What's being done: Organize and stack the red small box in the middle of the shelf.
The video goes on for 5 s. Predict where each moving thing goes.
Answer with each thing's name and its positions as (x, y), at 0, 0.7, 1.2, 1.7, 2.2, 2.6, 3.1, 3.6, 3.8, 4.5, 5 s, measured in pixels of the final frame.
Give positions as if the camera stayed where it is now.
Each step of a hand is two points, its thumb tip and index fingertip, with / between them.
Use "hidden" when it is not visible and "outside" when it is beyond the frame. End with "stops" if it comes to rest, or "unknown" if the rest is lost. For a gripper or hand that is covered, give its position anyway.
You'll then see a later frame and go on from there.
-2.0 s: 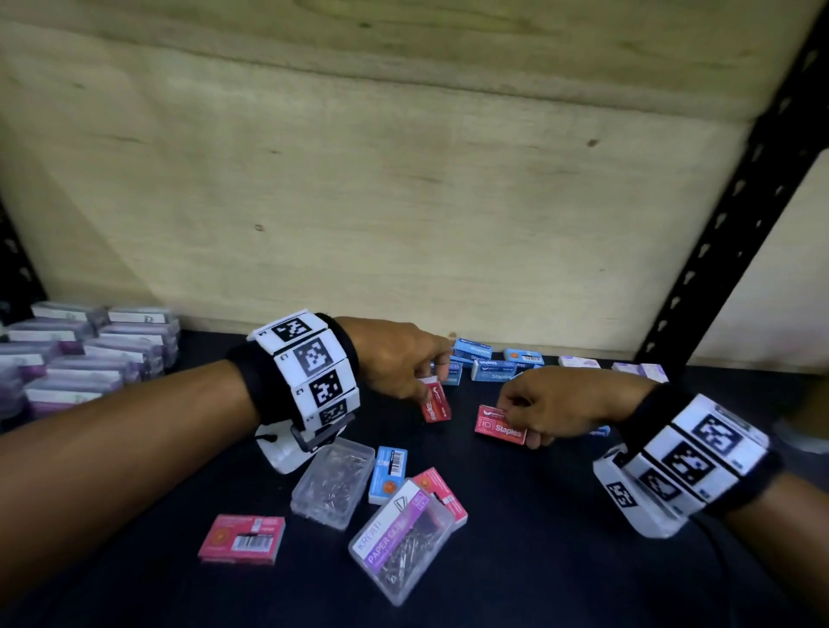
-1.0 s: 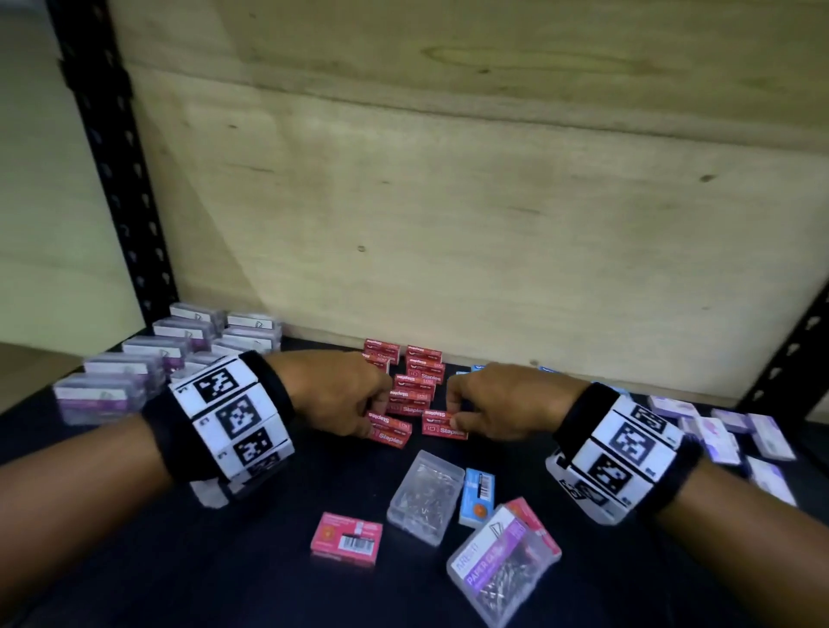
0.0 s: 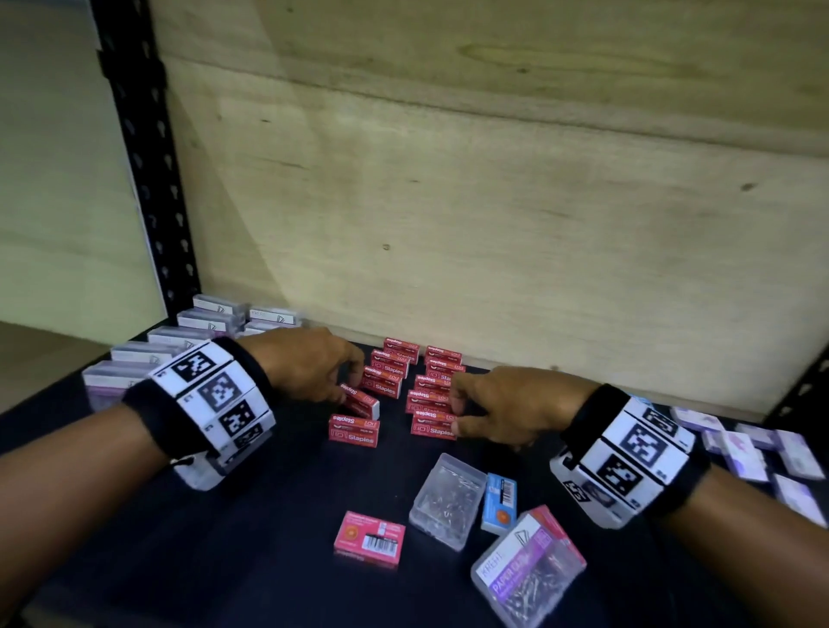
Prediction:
red staple box: (354, 431) (354, 431) (365, 421) (367, 420) hidden hidden hidden hidden hidden hidden hidden
clear paper clip box: (448, 500) (448, 500) (448, 500) (448, 500) (448, 500) (454, 503) (433, 471) (429, 457) (403, 447) (126, 435) (134, 445)
clear paper clip box: (526, 570) (526, 570) (526, 570) (526, 570) (526, 570) (523, 575) (531, 554) (529, 480) (513, 468) (290, 430) (262, 439)
left hand: (349, 399)/(358, 385) (373, 387)/(355, 382) (356, 422)/(352, 407) (362, 434)/(351, 396) (428, 482)/(415, 446) (482, 542)/(449, 473) (431, 466)/(445, 461) (434, 476)/(436, 444) (403, 455)/(410, 434) (134, 436)/(168, 404) (160, 459)/(209, 405)
right hand: (451, 429)/(462, 414) (455, 423)/(460, 415) (454, 426)/(456, 418) (448, 442)/(469, 422) (497, 527)/(480, 482) outside/(495, 541) (538, 570)/(514, 510) (531, 485)/(508, 454) (517, 472)/(495, 440) (294, 436)/(288, 407) (259, 447)/(277, 412)

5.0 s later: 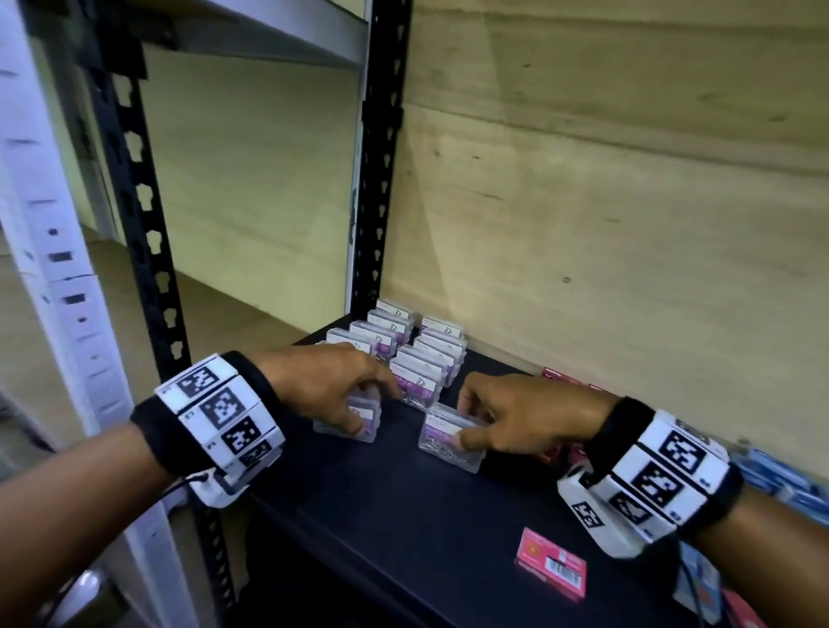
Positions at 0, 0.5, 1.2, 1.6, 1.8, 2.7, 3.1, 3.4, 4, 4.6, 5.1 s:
clear paper clip box: (352, 414) (339, 403) (322, 391) (321, 388) (322, 388) (325, 380) stops
clear paper clip box: (452, 436) (429, 429) (390, 412) (390, 411) (398, 407) (398, 407) hidden hidden hidden hidden hidden
red staple box: (551, 563) (551, 563) (551, 563) (551, 563) (551, 563) (562, 542) (543, 496) (543, 493) (545, 487) (541, 488) (528, 487)
red staple box: (744, 611) (744, 611) (744, 611) (744, 611) (744, 611) (744, 611) (744, 611) (744, 611) (744, 611) outside (671, 529)
blue staple box: (698, 583) (698, 583) (698, 583) (698, 583) (698, 583) (699, 582) (738, 521) (762, 529) (747, 512) hidden hidden
left hand: (370, 431)/(405, 394) (333, 399)/(365, 381) (311, 386)/(340, 368) (309, 386)/(342, 362) (329, 382)/(355, 340) (559, 561)/(558, 524) (539, 513)/(536, 483) (538, 507)/(535, 475) (537, 503)/(531, 473) (533, 507)/(536, 479) (523, 489)/(530, 480)
right hand: (450, 443)/(462, 415) (446, 433)/(427, 407) (403, 417)/(390, 392) (406, 421)/(389, 389) (443, 422)/(420, 380) (711, 620)/(685, 551) (736, 519)/(750, 534) (733, 500)/(779, 537) (760, 521)/(767, 510) (730, 601)/(743, 570) (683, 546)/(645, 514)

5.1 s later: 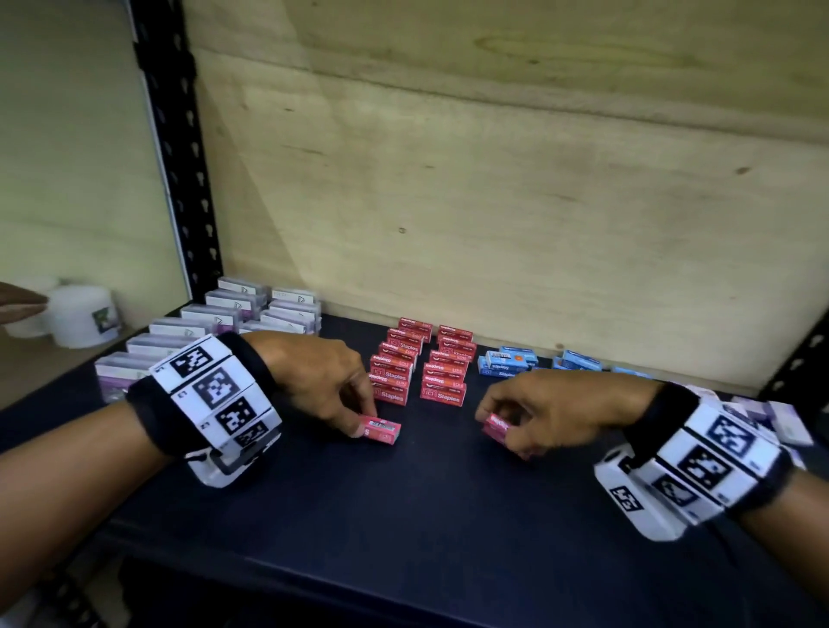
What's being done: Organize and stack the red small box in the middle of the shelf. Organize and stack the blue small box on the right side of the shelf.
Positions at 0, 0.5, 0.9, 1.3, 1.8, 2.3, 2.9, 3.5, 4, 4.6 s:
red staple box: (378, 429) (364, 416) (365, 418) (376, 413) stops
red staple box: (500, 430) (475, 429) (471, 432) (447, 420) (444, 420) stops
blue staple box: hidden hidden hidden hidden hidden hidden hidden (518, 355) (506, 362) (504, 415)
blue staple box: hidden hidden hidden hidden hidden hidden hidden (575, 359) (573, 363) (597, 345)
left hand: (370, 432)/(381, 422) (369, 404)/(358, 415) (375, 415)/(357, 418) (372, 407)/(374, 399) (377, 410)/(374, 396) (375, 406)/(368, 395) (370, 423)/(375, 386) (515, 340)/(508, 330) (511, 375)/(502, 352) (521, 423)/(519, 397)
right hand: (504, 440)/(478, 424) (473, 419)/(452, 410) (480, 439)/(473, 428) (447, 425)/(456, 414) (450, 430)/(453, 413) (448, 425)/(456, 417) (467, 435)/(461, 404) (583, 365)/(588, 367) (578, 374)/(582, 367) (598, 358)/(601, 349)

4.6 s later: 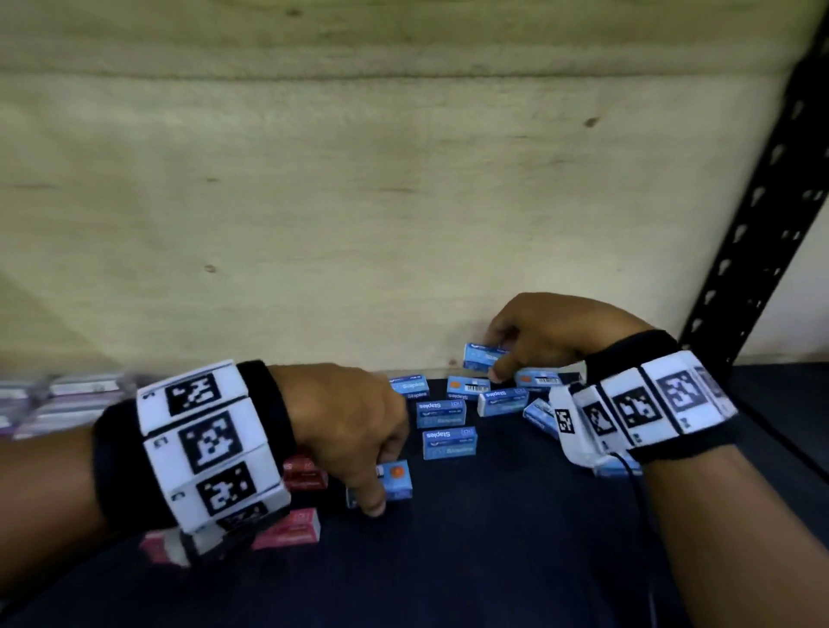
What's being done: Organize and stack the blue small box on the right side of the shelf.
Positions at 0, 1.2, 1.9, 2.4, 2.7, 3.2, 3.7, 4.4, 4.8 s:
blue staple box: (386, 482) (413, 571) stops
blue staple box: (486, 357) (535, 516) stops
blue staple box: (377, 414) (377, 414) (377, 414) (377, 414) (377, 414) (375, 415) (392, 401) (404, 390) (396, 394)
left hand: (391, 506)/(392, 461) (406, 378)/(384, 372) (418, 402)/(403, 377) (408, 388)/(409, 372) (410, 388)/(407, 369) (377, 422)/(383, 395) (397, 409)/(425, 392) (408, 382)/(400, 371) (386, 394)/(385, 377)
right hand: (487, 377)/(491, 362) (471, 381)/(488, 381) (468, 386)/(480, 379) (467, 369)/(472, 374) (466, 369)/(467, 370) (514, 383)/(497, 375) (511, 400)/(489, 386) (501, 399)/(466, 384) (508, 401)/(502, 388)

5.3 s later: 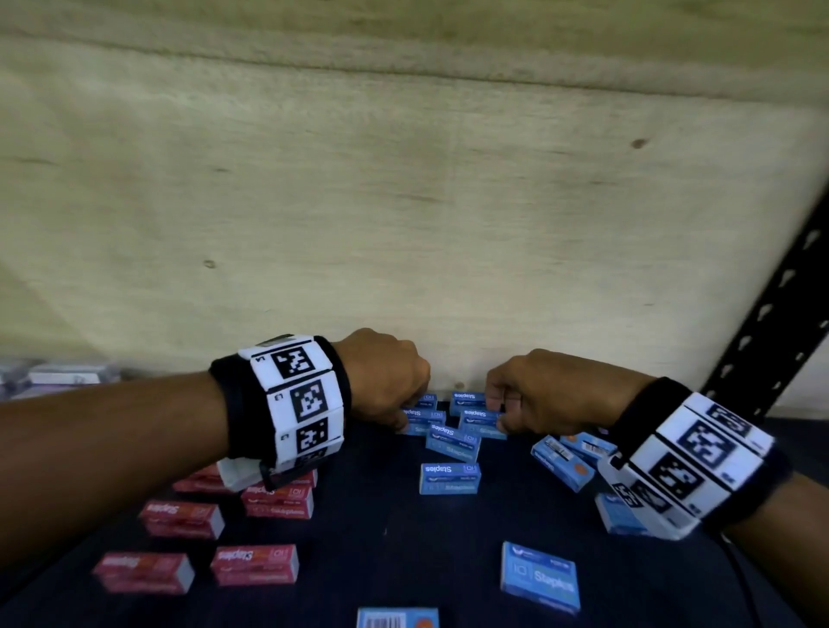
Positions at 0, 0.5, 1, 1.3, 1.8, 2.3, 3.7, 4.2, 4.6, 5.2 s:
blue staple box: (449, 478) (449, 478) (449, 476) (477, 472) (491, 452) (490, 448) (483, 443) stops
blue staple box: (398, 619) (398, 619) (398, 619) (398, 619) (398, 619) (398, 619) (431, 502) (424, 483) (414, 481) (412, 490)
blue staple box: (540, 576) (540, 576) (540, 576) (540, 576) (540, 576) (540, 576) (511, 497) (502, 480) (496, 480) (489, 482)
blue staple box: (452, 443) (452, 442) (443, 446) (420, 455) (427, 451) (428, 454) (435, 459) stops
left hand: (414, 424)/(406, 402) (444, 435)/(451, 413) (437, 440)/(434, 423) (415, 449)/(410, 436) (418, 439)/(394, 434) (427, 463)/(412, 432) (411, 510)/(401, 509) (407, 492)/(415, 466) (426, 500)/(433, 469) (398, 503)/(442, 488)
right hand: (494, 423)/(490, 409) (485, 459)/(484, 441) (471, 475)/(470, 458) (502, 475)/(502, 462) (511, 449)/(517, 442) (515, 457)/(512, 438) (526, 507)/(523, 486) (520, 487)/(516, 472) (517, 486)/(511, 469) (512, 488)/(506, 465)

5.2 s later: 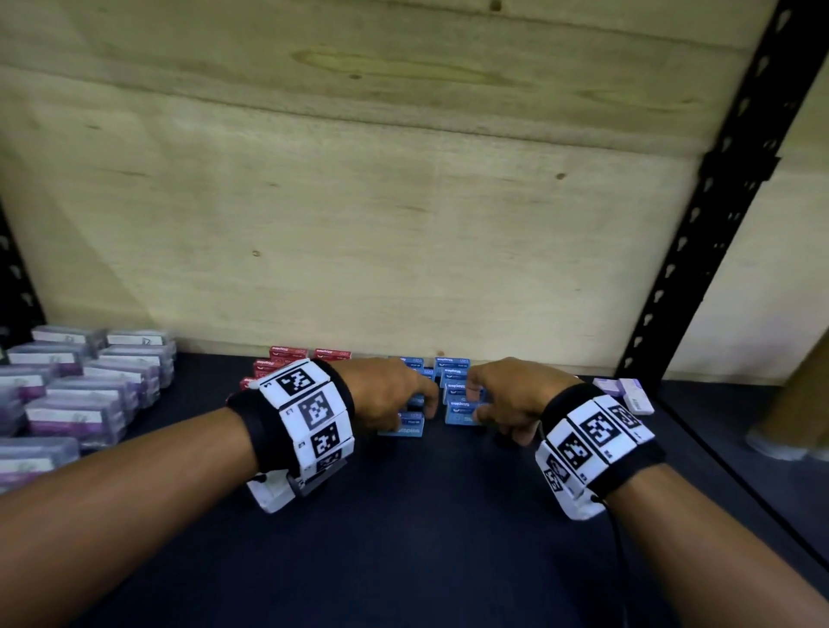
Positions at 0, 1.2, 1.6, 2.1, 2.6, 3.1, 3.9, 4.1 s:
blue staple box: (405, 423) (418, 414) hidden hidden hidden hidden (420, 416) (420, 416)
blue staple box: (520, 402) (520, 402) (520, 402) (523, 404) (526, 406) (526, 384) (426, 437) (425, 437)
blue staple box: hidden hidden (536, 394) (532, 393) (562, 367) (601, 372) (493, 436) (487, 438)
left hand: (398, 420)/(428, 413) (420, 419)/(401, 381) (498, 392)/(488, 379) (516, 404)/(512, 384) (517, 411)/(529, 396) (531, 372)/(528, 375) (419, 429)/(423, 428) (423, 431)/(429, 426)
right hand: (477, 411)/(474, 397) (497, 429)/(490, 403) (567, 392)/(559, 380) (544, 415)/(548, 392) (573, 376)/(579, 372) (612, 368)/(621, 391) (499, 428)/(493, 426) (494, 431)/(494, 431)

